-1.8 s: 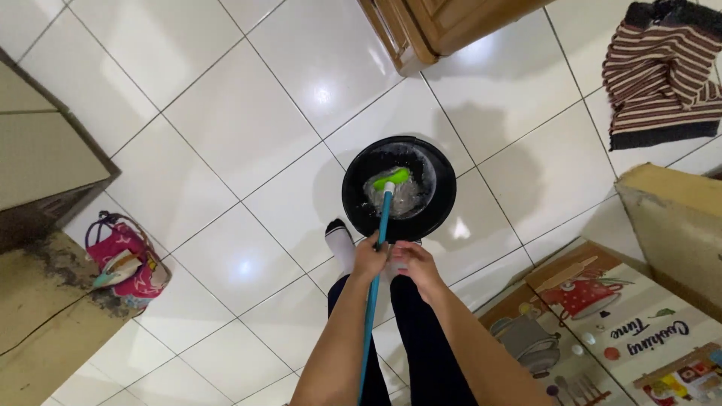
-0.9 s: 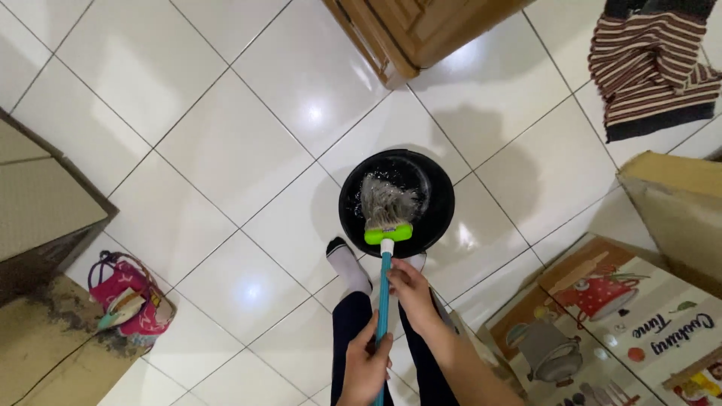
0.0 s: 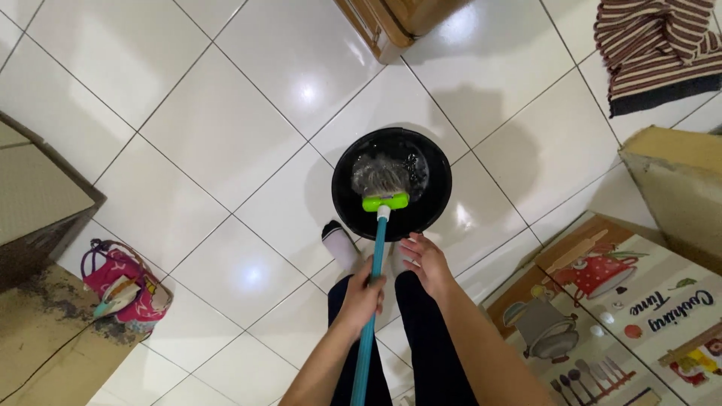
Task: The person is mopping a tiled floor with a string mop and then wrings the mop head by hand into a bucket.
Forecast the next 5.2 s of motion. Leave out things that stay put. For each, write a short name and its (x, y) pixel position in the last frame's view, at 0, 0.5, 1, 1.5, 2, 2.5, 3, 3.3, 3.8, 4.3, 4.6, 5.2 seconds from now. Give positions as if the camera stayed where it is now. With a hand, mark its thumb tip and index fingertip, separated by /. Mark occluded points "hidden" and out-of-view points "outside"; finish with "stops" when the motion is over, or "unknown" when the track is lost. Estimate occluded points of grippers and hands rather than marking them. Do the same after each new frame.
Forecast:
string mop with blue handle and green clamp: (385, 203) (389, 243) (391, 257) (394, 257) (408, 273) (394, 254) (387, 244) (387, 242) (405, 256) (402, 268) (396, 258) (400, 241)
left hand: (384, 276)/(377, 259) (399, 382)/(377, 334) (388, 383)/(381, 353) (351, 230)/(371, 221) (351, 184)/(386, 164) (399, 156)/(374, 166) (407, 185)/(378, 171) (404, 175)/(370, 154) (353, 153)/(378, 162) (358, 172)/(382, 161) (384, 158)/(386, 169) (412, 165)/(381, 164)
right hand: (420, 237)/(411, 235) (423, 205)/(362, 209) (394, 214)/(362, 215) (402, 202)/(371, 211) (427, 210)/(382, 215) (397, 192)/(371, 211) (377, 180)/(376, 207) (382, 170)/(375, 196) (415, 196)/(390, 205) (426, 215)/(374, 207) (427, 196)/(379, 201) (399, 183)/(382, 208)

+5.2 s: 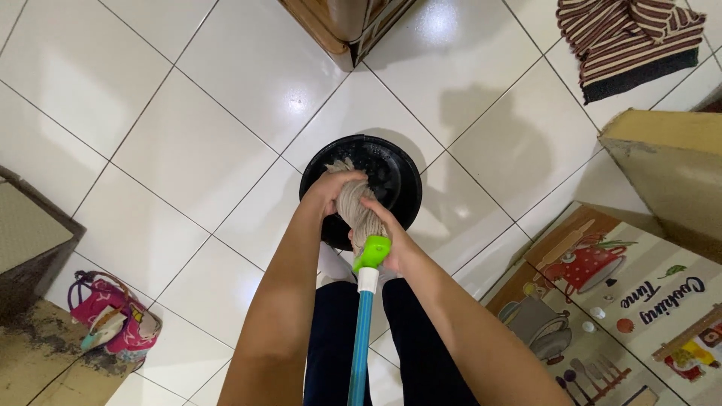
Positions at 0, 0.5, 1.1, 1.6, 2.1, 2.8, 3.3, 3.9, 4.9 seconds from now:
string mop with blue handle and green clamp: (371, 254) (368, 249) (375, 262) (366, 286) (368, 283) (375, 262) (370, 259) (368, 283) (367, 294)
left hand: (376, 175)/(351, 176) (372, 177)/(346, 169) (373, 160)/(328, 157) (297, 168)/(349, 151) (355, 164)/(362, 162) (375, 176)/(353, 156) (368, 174)/(352, 158) (304, 161)/(313, 149) (367, 171)/(354, 169)
right hand: (362, 196)/(349, 221) (342, 196)/(354, 211) (364, 205)/(351, 220) (372, 215)/(343, 233) (375, 214)/(337, 219) (370, 190)/(354, 215) (350, 187)/(348, 208) (376, 211)/(345, 232) (368, 218)/(343, 228)

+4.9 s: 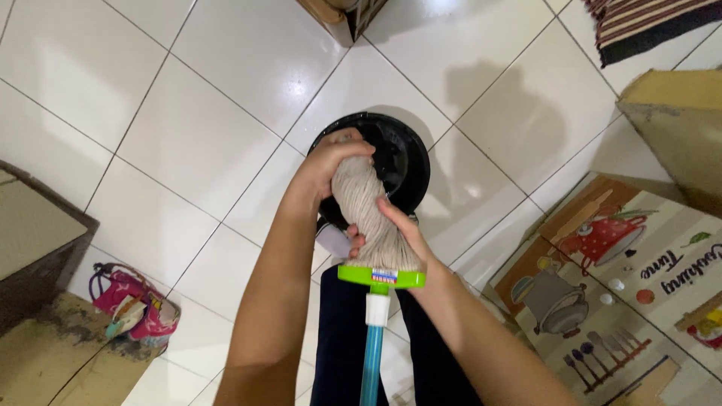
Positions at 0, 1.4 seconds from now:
string mop with blue handle and green clamp: (381, 277) (389, 245)
right hand: (379, 200)/(353, 213) (358, 192)/(383, 190)

